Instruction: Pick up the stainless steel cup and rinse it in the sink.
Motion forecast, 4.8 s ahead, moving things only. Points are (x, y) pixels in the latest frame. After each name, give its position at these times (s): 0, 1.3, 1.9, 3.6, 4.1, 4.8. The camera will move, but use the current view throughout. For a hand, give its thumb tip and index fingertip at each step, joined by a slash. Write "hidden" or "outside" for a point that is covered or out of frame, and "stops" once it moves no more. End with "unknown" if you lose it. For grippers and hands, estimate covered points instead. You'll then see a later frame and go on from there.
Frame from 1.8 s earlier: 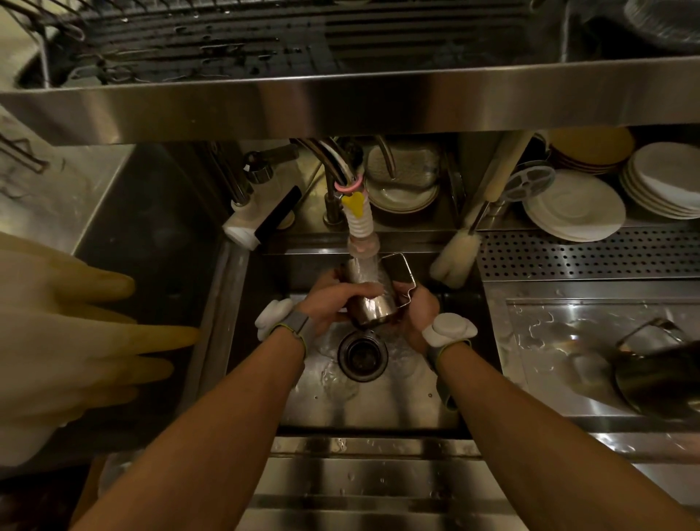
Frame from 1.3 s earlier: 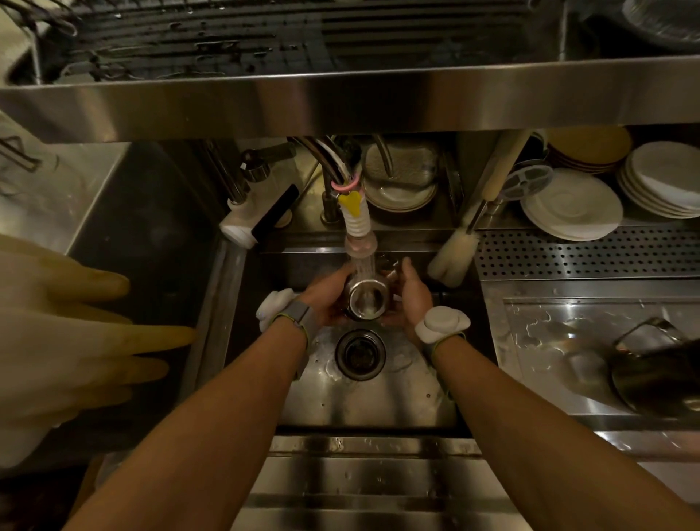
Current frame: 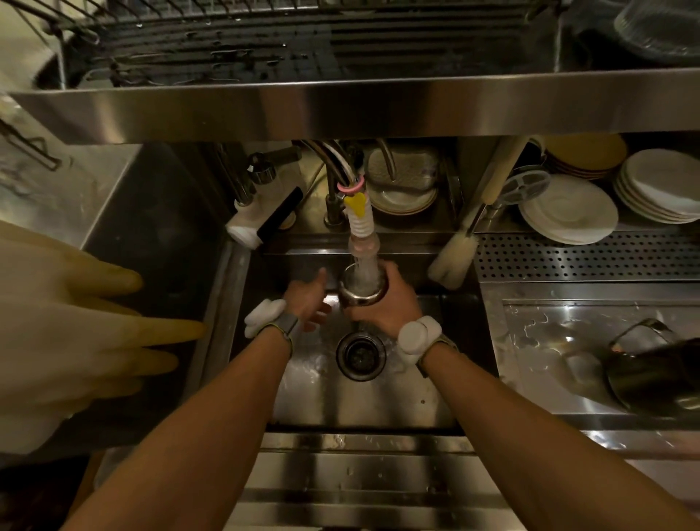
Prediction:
left hand: (324, 266)/(328, 299) (327, 266)/(334, 283) (329, 274)/(334, 291) (324, 209)/(297, 193) unknown
right hand: (345, 313)/(370, 266) (346, 314)/(371, 269) (349, 302)/(379, 264) (356, 316)/(377, 267) (354, 322)/(380, 268) (357, 322)/(380, 269)

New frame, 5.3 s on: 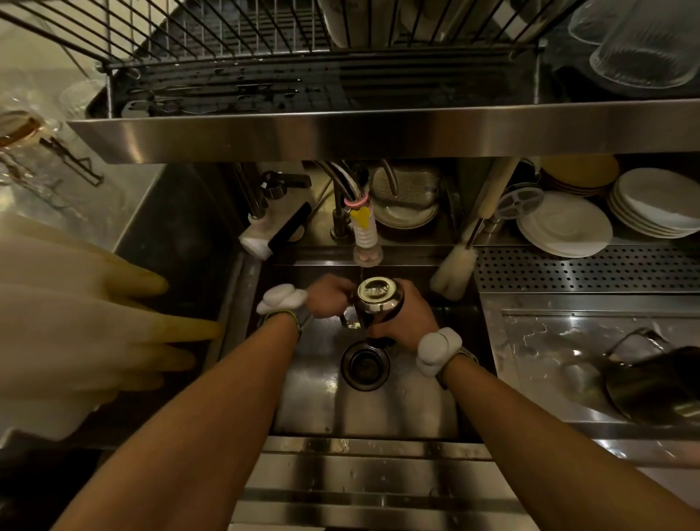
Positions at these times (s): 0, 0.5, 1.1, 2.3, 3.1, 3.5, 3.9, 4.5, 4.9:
small shiny stainless steel cup: (376, 301) (367, 306) (378, 305) (372, 353) (375, 339) (377, 332) (462, 294) (557, 336) (558, 326)
left hand: (338, 304)/(351, 298) (370, 287)/(364, 305) (370, 282)/(374, 286) (366, 310)/(379, 332) (363, 290)/(382, 313) (368, 290)/(381, 314) (466, 238)/(460, 277) (593, 277)/(568, 324) (637, 270)/(597, 281)
right hand: (367, 331)/(385, 284) (369, 338)/(377, 286) (378, 300)/(377, 287) (371, 316)/(360, 325) (377, 307)/(364, 315) (386, 306)/(371, 318) (483, 258)/(470, 273) (595, 293)/(576, 321) (670, 302)/(657, 305)

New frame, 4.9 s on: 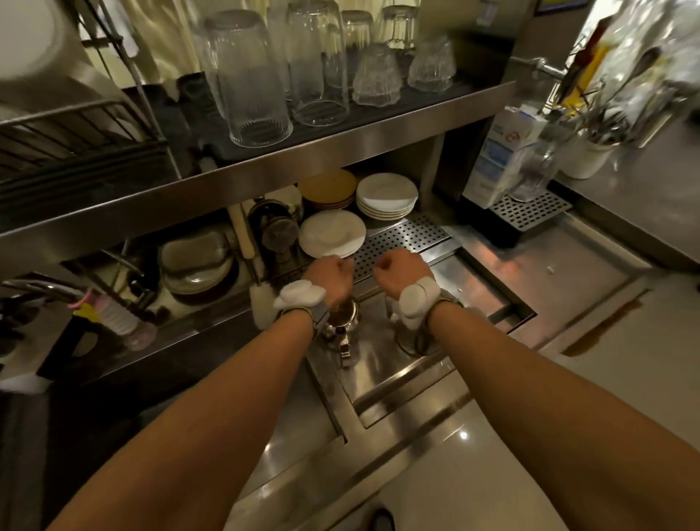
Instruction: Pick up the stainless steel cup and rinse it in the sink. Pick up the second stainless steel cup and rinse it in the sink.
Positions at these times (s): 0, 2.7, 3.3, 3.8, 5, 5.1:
dark stainless steel pitcher cup: (413, 332) (182, 369) (181, 369) (191, 371) (184, 383) (195, 369)
right hand: (376, 270)/(376, 273) (160, 395)/(173, 341) (158, 396)/(171, 341) (168, 401)/(179, 342) (164, 407)/(172, 350) (171, 397)/(177, 342)

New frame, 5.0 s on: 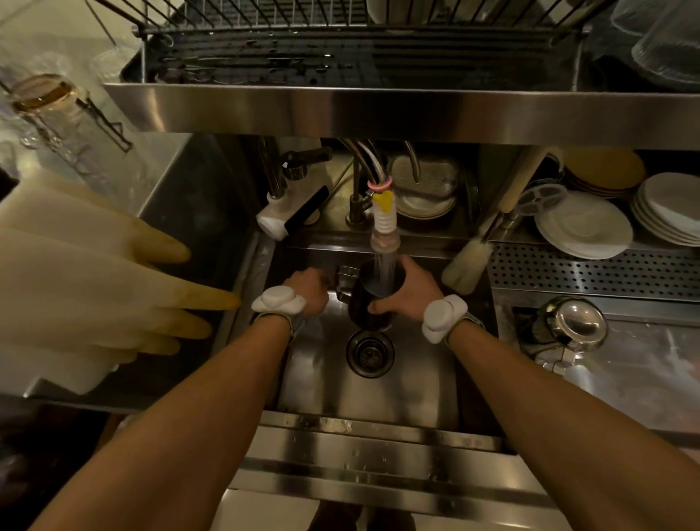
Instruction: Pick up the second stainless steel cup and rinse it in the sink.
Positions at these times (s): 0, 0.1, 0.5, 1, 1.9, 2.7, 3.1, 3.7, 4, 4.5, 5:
dark stainless steel pitcher cup: (376, 294) (390, 288) (376, 290) (379, 291) (343, 302) (372, 304) (384, 292) (393, 290) (391, 287) (386, 290) (376, 289)
left hand: (324, 289)/(331, 282) (324, 291)/(328, 283) (326, 289)/(329, 274) (335, 298)/(338, 271) (367, 280)/(353, 286) (344, 290)/(345, 295) (350, 273)/(352, 282) (337, 257)/(338, 263) (336, 259)/(335, 267) (338, 261)/(337, 267) (333, 265)/(333, 269)
right hand: (368, 309)/(386, 261) (375, 304)/(393, 257) (370, 309)/(386, 260) (373, 312)/(391, 260) (394, 319)/(409, 279) (377, 330)/(399, 268) (373, 305)/(398, 260) (378, 311)/(396, 261) (379, 309)/(395, 258) (374, 312)/(389, 261) (369, 315)/(380, 265)

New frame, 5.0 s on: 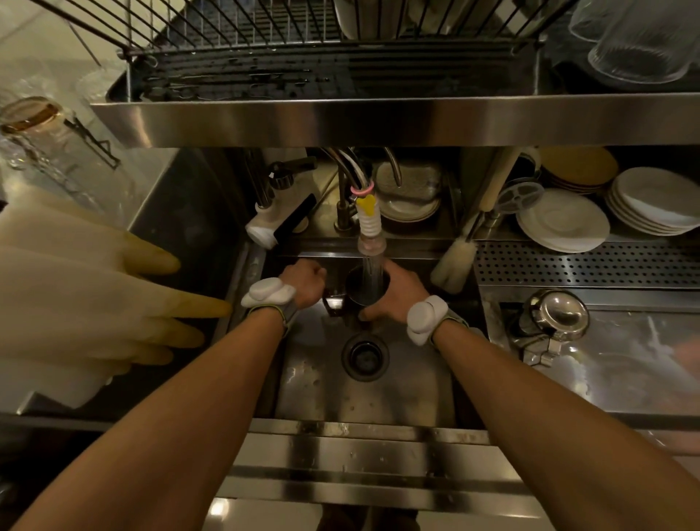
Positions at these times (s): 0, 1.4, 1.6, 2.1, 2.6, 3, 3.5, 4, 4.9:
dark stainless steel pitcher cup: (366, 291) (346, 299) (340, 296) (336, 289) (378, 290) (380, 298) (364, 282) (379, 291) (368, 287)
left hand: (323, 269)/(323, 274) (356, 285)/(342, 292) (354, 283)/(340, 282) (360, 270)/(346, 266) (355, 276)/(358, 286) (336, 265)/(335, 281) (329, 256)/(324, 269) (322, 254)/(317, 269) (327, 254)/(322, 266)
right hand: (360, 317)/(369, 268) (388, 316)/(403, 275) (394, 313)/(404, 278) (399, 311)/(405, 283) (381, 316)/(402, 263) (367, 311)/(394, 270) (351, 305)/(380, 264) (360, 310)/(389, 269) (356, 308)/(384, 264)

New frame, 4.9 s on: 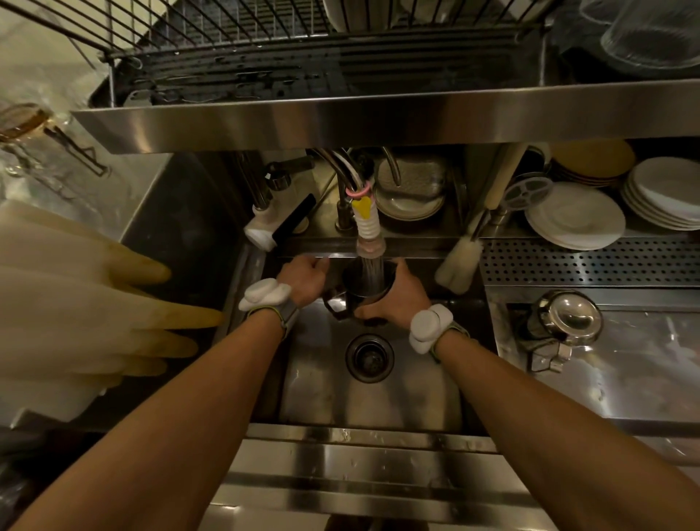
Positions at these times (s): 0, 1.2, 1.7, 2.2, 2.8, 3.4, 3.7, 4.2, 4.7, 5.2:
dark stainless steel pitcher cup: (369, 289) (379, 296) (376, 296) (344, 303) (338, 300) (334, 284) (377, 287) (379, 278) (363, 286) (385, 288)
left hand: (326, 256)/(322, 268) (328, 260)/(327, 272) (352, 274)/(350, 299) (355, 282)/(337, 300) (358, 280)/(340, 277) (359, 272)/(346, 270) (356, 268)/(360, 289) (348, 277)/(353, 289) (314, 269)/(321, 284) (320, 282)/(330, 292)
right hand: (357, 311)/(385, 265) (361, 315)/(391, 270) (361, 312)/(395, 270) (380, 315)/(402, 277) (399, 302)/(410, 287) (396, 300)/(406, 289) (389, 321)/(409, 278) (359, 307)/(394, 252) (346, 314)/(377, 268) (365, 308)/(396, 264)

